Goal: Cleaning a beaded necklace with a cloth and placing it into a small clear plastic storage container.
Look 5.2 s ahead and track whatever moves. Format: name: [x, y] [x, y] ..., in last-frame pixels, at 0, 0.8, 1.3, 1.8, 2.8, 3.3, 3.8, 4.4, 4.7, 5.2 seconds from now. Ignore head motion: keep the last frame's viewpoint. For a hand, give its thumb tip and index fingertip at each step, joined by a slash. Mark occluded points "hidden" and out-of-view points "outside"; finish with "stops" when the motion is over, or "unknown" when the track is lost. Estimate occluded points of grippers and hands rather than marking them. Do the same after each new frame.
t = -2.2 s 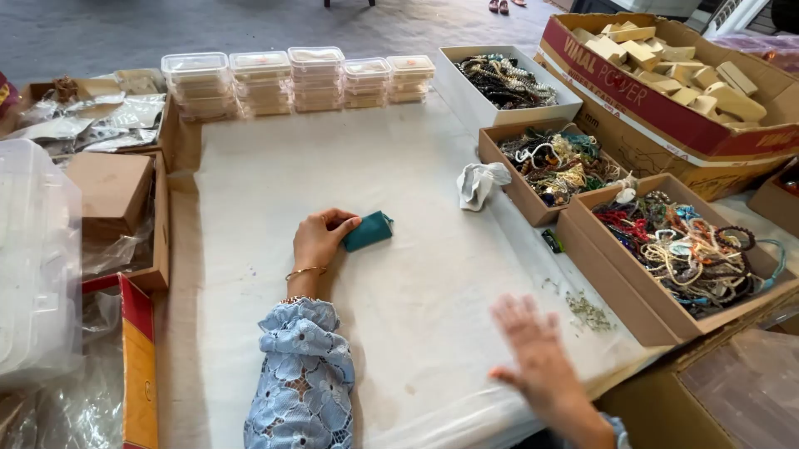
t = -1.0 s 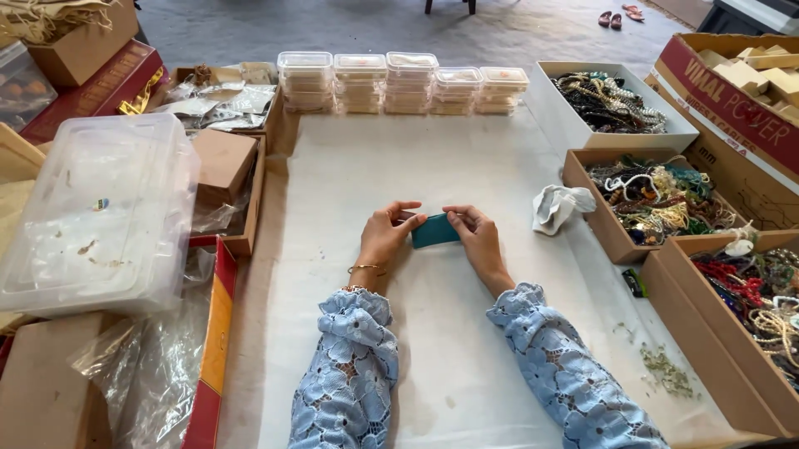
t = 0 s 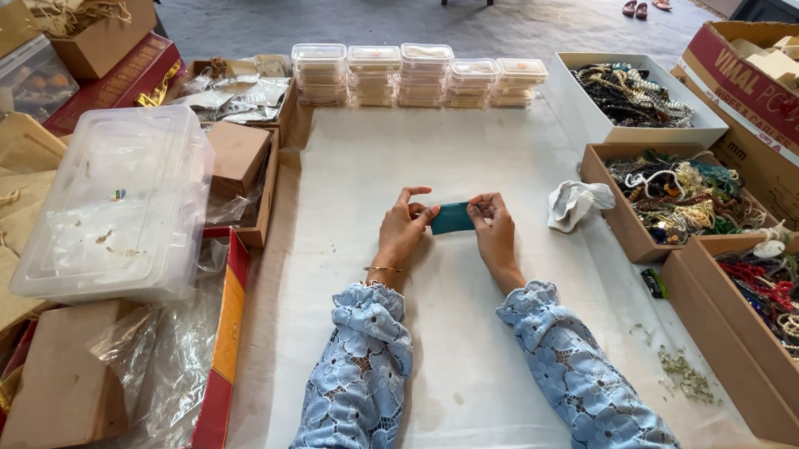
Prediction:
teal drawstring pouch: [452, 218] [446, 221] [445, 219] [443, 219] [454, 230] [421, 242] stops
white cleaning cloth: [577, 203] [577, 203] [577, 203] [577, 203] [577, 203] [559, 204] [461, 237] [449, 265] [454, 280] [439, 257]
left hand: [440, 207]/[429, 192] [448, 223]/[438, 213] [446, 221]/[440, 210] [446, 222]/[440, 211] [474, 337]/[443, 269] [459, 317]/[458, 259] [456, 270]/[431, 233] [435, 248]/[430, 236] [433, 250]/[432, 242] [401, 230]/[400, 231]
right hand: [470, 204]/[474, 203] [463, 216]/[456, 209] [466, 209]/[459, 196] [467, 216]/[464, 206] [481, 196]/[494, 180] [535, 219]/[547, 197] [482, 219]/[474, 219] [464, 238]/[461, 229] [453, 245]/[449, 226] [468, 235]/[465, 226]

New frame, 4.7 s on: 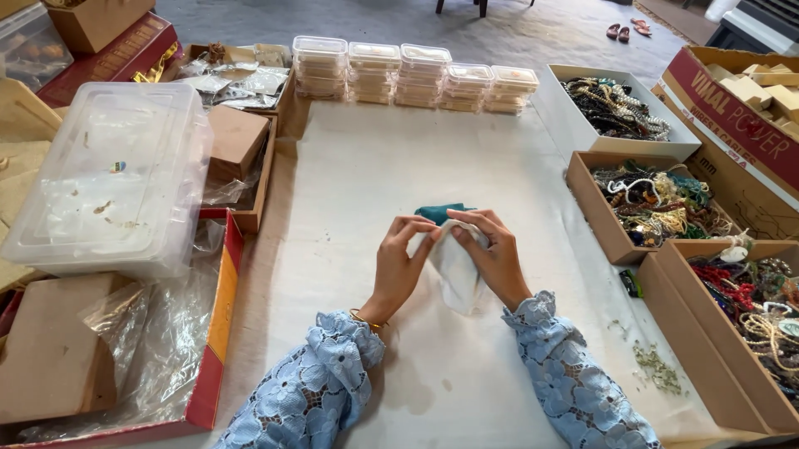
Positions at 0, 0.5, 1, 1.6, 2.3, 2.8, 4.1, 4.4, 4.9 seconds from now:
white cleaning cloth: [456, 262] [442, 241] [459, 233] [453, 229] [454, 231] [436, 239] [437, 240] [451, 244] [447, 245]
left hand: [436, 234]/[435, 227] [406, 214]/[404, 216] [429, 228]/[409, 215] [441, 243]/[437, 216] [441, 243]/[431, 239] [422, 228]/[413, 228] [433, 242]/[410, 202] [430, 241]/[432, 220] [427, 235]/[418, 212]
right hand: [455, 231]/[451, 214] [468, 223]/[465, 215] [476, 215]/[497, 200] [468, 222]/[470, 198] [465, 223]/[466, 202] [443, 247]/[448, 240] [453, 239]/[445, 229] [461, 239]/[449, 233] [462, 239]/[450, 242]

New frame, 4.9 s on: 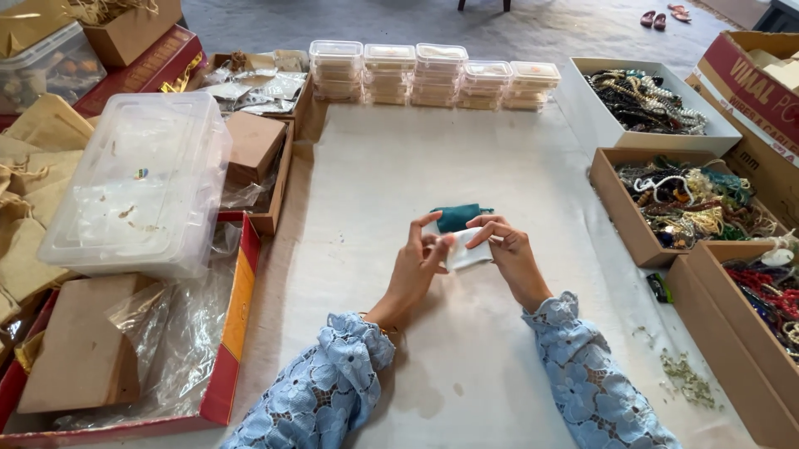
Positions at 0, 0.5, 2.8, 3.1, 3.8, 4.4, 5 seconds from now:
white cleaning cloth: [468, 248] [476, 235] hidden [500, 220] [485, 235] [524, 214] [463, 229]
small clear hinged plastic container: hidden hidden outside outside [269, 274] [452, 230] [449, 227]
left hand: [448, 238]/[439, 215] [459, 254]/[437, 217] outside outside [301, 344]/[280, 308] [451, 263]/[455, 253] [455, 266]/[428, 226]
right hand: [484, 242]/[472, 245] [480, 233]/[488, 210] unknown

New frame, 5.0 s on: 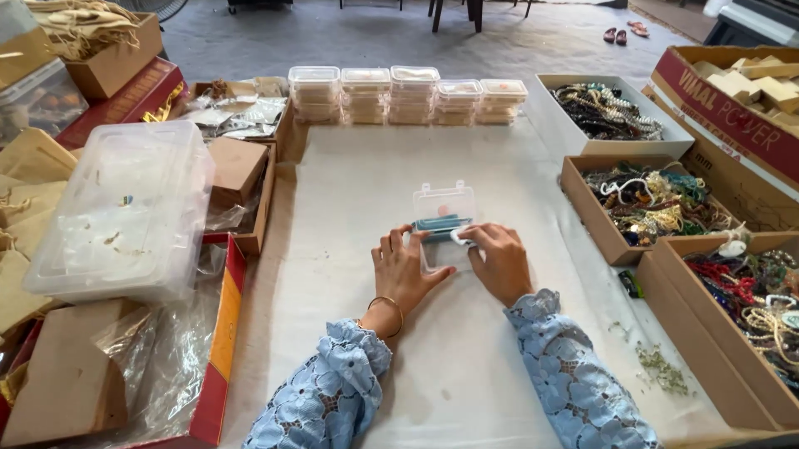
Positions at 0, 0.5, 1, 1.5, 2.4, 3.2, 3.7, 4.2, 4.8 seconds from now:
white cleaning cloth: [461, 236] [438, 256] [455, 247] [448, 258] [442, 255] [442, 258] [444, 258] [465, 253] [440, 257]
right hand: [471, 248]/[461, 235] [450, 264]/[433, 247] [451, 254]/[459, 247] [438, 269]/[436, 251] [434, 283]/[434, 250] [430, 286]/[433, 246] [434, 285]/[440, 251] [445, 274]/[462, 247] [429, 291]/[433, 248]

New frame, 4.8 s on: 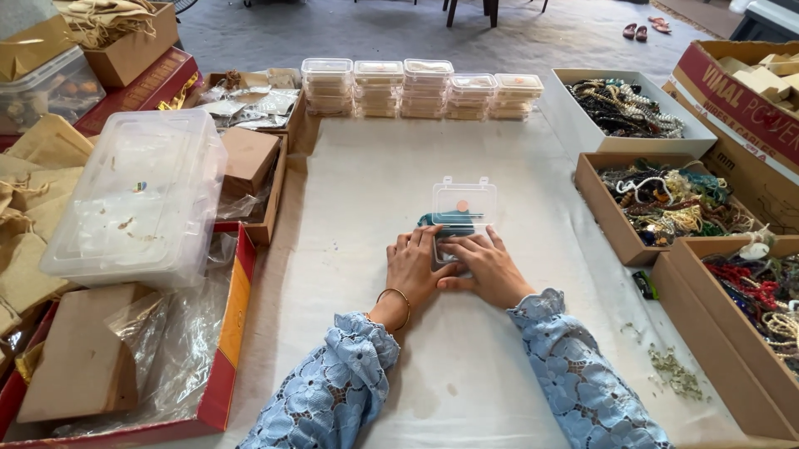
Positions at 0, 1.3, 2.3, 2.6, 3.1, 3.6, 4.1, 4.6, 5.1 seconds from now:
white cleaning cloth: [449, 252] [453, 257] [474, 251] [484, 240] [453, 256] [470, 250] [475, 244] [464, 248] [451, 250]
right hand: [438, 285]/[442, 242] [437, 284]/[445, 237] [447, 263]/[470, 236] [469, 238]/[496, 219] [440, 277]/[448, 246] [452, 266]/[466, 236] [460, 250]/[476, 249] [463, 255]/[463, 239] [457, 253]/[452, 240]

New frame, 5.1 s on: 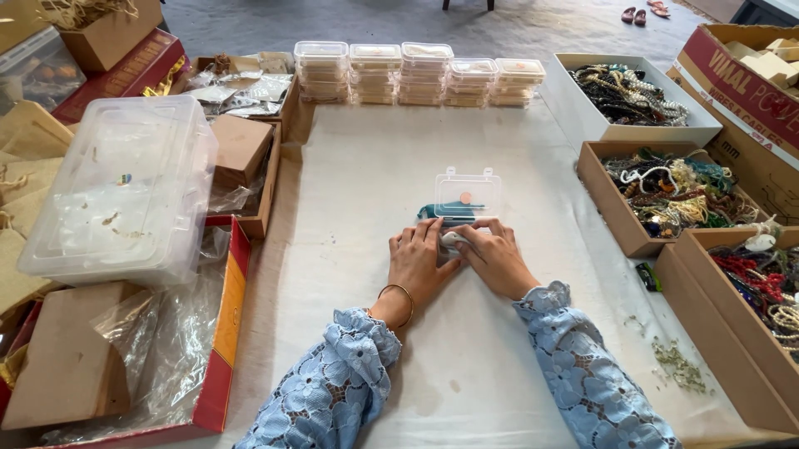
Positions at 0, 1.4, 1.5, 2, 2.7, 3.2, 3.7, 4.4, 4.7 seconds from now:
white cleaning cloth: [452, 242] [455, 244] [459, 240] [483, 231] [483, 230] [452, 240] [461, 238] [538, 233] [574, 231]
right hand: [458, 245]/[452, 232] [446, 259]/[450, 232] [459, 248]/[459, 231] [476, 235]/[489, 236] [485, 232]/[480, 218] [455, 244]/[449, 233] [465, 241]/[462, 232] [530, 220]/[542, 209] [432, 256]/[427, 234]

